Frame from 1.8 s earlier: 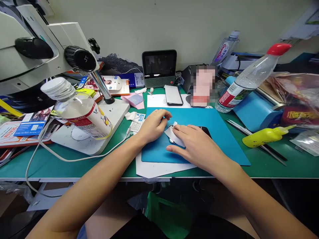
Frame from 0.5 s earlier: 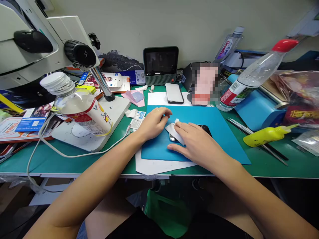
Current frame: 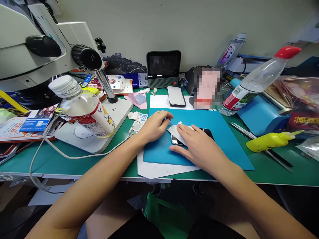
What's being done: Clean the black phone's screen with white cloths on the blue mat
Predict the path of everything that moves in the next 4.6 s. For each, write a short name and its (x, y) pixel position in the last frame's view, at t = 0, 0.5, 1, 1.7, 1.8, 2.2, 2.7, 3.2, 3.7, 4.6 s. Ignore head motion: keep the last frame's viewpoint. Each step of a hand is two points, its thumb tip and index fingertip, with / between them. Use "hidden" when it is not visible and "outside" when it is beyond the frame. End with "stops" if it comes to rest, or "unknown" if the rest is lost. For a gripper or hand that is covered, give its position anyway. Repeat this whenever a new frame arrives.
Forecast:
white cleaning cloth: (176, 132) (174, 140) (203, 145) (191, 135) (184, 132) (186, 138) (175, 139) (174, 143) (185, 145) (199, 137)
left hand: (169, 119)/(173, 119) (169, 120)/(174, 121) (170, 121)/(173, 121) (172, 123)/(178, 123) (172, 124)/(177, 124) (173, 122)/(177, 122) (170, 120)/(175, 119) (173, 132)/(177, 134) (171, 131)/(174, 133) (177, 145)/(181, 126)
right hand: (168, 147)/(174, 128) (166, 165)/(171, 136) (203, 169)/(203, 142) (181, 146)/(188, 135) (177, 141)/(184, 134) (177, 148)/(185, 135) (168, 146)/(174, 135) (163, 148)/(172, 134) (180, 159)/(185, 143) (190, 144)/(199, 133)

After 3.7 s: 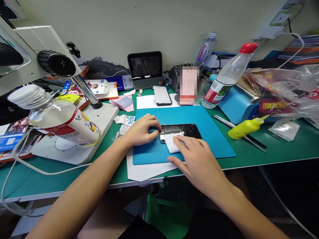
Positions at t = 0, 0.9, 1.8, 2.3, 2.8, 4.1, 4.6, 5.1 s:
white cleaning cloth: (172, 142) (185, 133) (177, 141) (180, 131) (166, 135) (159, 140) (160, 143) (173, 138)
left hand: (157, 131)/(161, 132) (165, 143)/(167, 125) (154, 124)/(158, 126) (154, 122)/(158, 126) (156, 129)/(160, 131) (162, 133)/(166, 130) (157, 123)/(161, 123) (159, 123)/(162, 121)
right hand: (168, 157)/(172, 140) (177, 141)/(185, 129) (176, 157)/(176, 138) (173, 139)/(181, 131) (161, 142)/(167, 134) (148, 155)/(155, 135) (149, 164)/(159, 135) (165, 163)/(173, 133)

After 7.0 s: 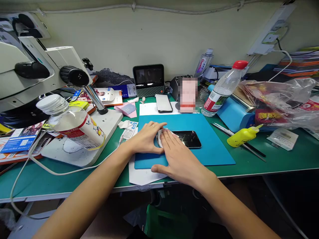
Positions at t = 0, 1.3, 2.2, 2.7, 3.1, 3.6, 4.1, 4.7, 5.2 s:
white cleaning cloth: (160, 137) (184, 147) (182, 148) (162, 139) (174, 147) (161, 142) (182, 139) (188, 141) (164, 145)
left hand: (164, 150)/(169, 124) (161, 137)/(166, 128) (162, 136)/(167, 128) (162, 131)/(166, 126) (162, 133)/(165, 129) (163, 130)/(166, 126) (167, 131)/(169, 127) (163, 126)/(164, 117) (163, 129)/(166, 126)
right hand: (150, 167)/(159, 133) (178, 171)/(184, 141) (183, 177)/(184, 143) (153, 157)/(163, 131) (174, 174)/(175, 143) (152, 158)/(160, 132) (175, 159)/(182, 133) (186, 161)/(188, 136) (161, 174)/(164, 143)

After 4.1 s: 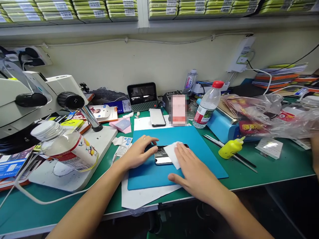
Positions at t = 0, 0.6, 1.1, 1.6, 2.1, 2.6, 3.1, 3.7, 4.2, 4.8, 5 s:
white cleaning cloth: (173, 153) (178, 155) (155, 160) (152, 159) (151, 159) (184, 162) (182, 161) (183, 149) (157, 159) (189, 152) (192, 148)
left hand: (157, 147)/(159, 142) (153, 142)/(155, 132) (154, 144)/(157, 141) (153, 142)/(156, 141) (148, 150)/(155, 145) (152, 152)/(157, 145) (159, 165)/(156, 150) (159, 164)/(158, 148) (148, 145)/(152, 145) (160, 166)/(161, 146) (159, 164)/(162, 147)
right hand: (167, 175)/(173, 146) (178, 177)/(179, 149) (153, 194)/(156, 159) (144, 192)/(152, 156) (140, 183)/(151, 153) (184, 180)/(183, 154) (177, 184)/(180, 152) (174, 172)/(182, 155) (142, 197)/(154, 164) (192, 159)/(186, 153) (193, 146)/(191, 149)

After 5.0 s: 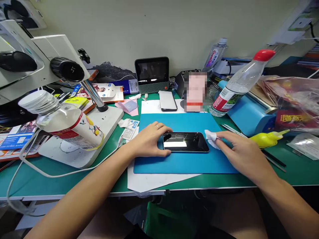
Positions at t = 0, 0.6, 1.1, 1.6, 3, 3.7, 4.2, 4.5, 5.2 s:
white cleaning cloth: (212, 138) (205, 130) (201, 125) stops
black phone: (186, 142) (185, 137) (184, 136) (183, 134) (182, 142) stops
left hand: (170, 152)/(174, 133) (172, 147)/(172, 120) (174, 147)/(174, 118) (179, 151)/(175, 122) (185, 163)/(177, 126) (184, 161)/(177, 126) (185, 164)/(177, 127) stops
right hand: (215, 136)/(210, 138) (174, 128)/(171, 121) (176, 144)/(172, 129) (179, 147)/(171, 122) (181, 176)/(173, 128) (181, 175)/(171, 126) stops

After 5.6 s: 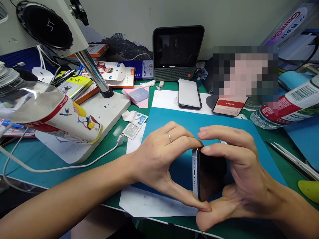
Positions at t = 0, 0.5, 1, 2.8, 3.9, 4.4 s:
black phone: (211, 173) (211, 174) (211, 172) (210, 163) (212, 171) (211, 171)
clear glass screen protector: (213, 173) (214, 174) (215, 172) hidden (213, 123) (209, 133)
left hand: (215, 221)/(209, 153) (216, 221)/(211, 152) (215, 217)/(211, 150) (194, 186)/(188, 143) (183, 185)/(185, 146) (183, 186)/(184, 147)
right hand: (200, 225)/(203, 149) (198, 221)/(203, 149) (197, 219)/(206, 148) unknown

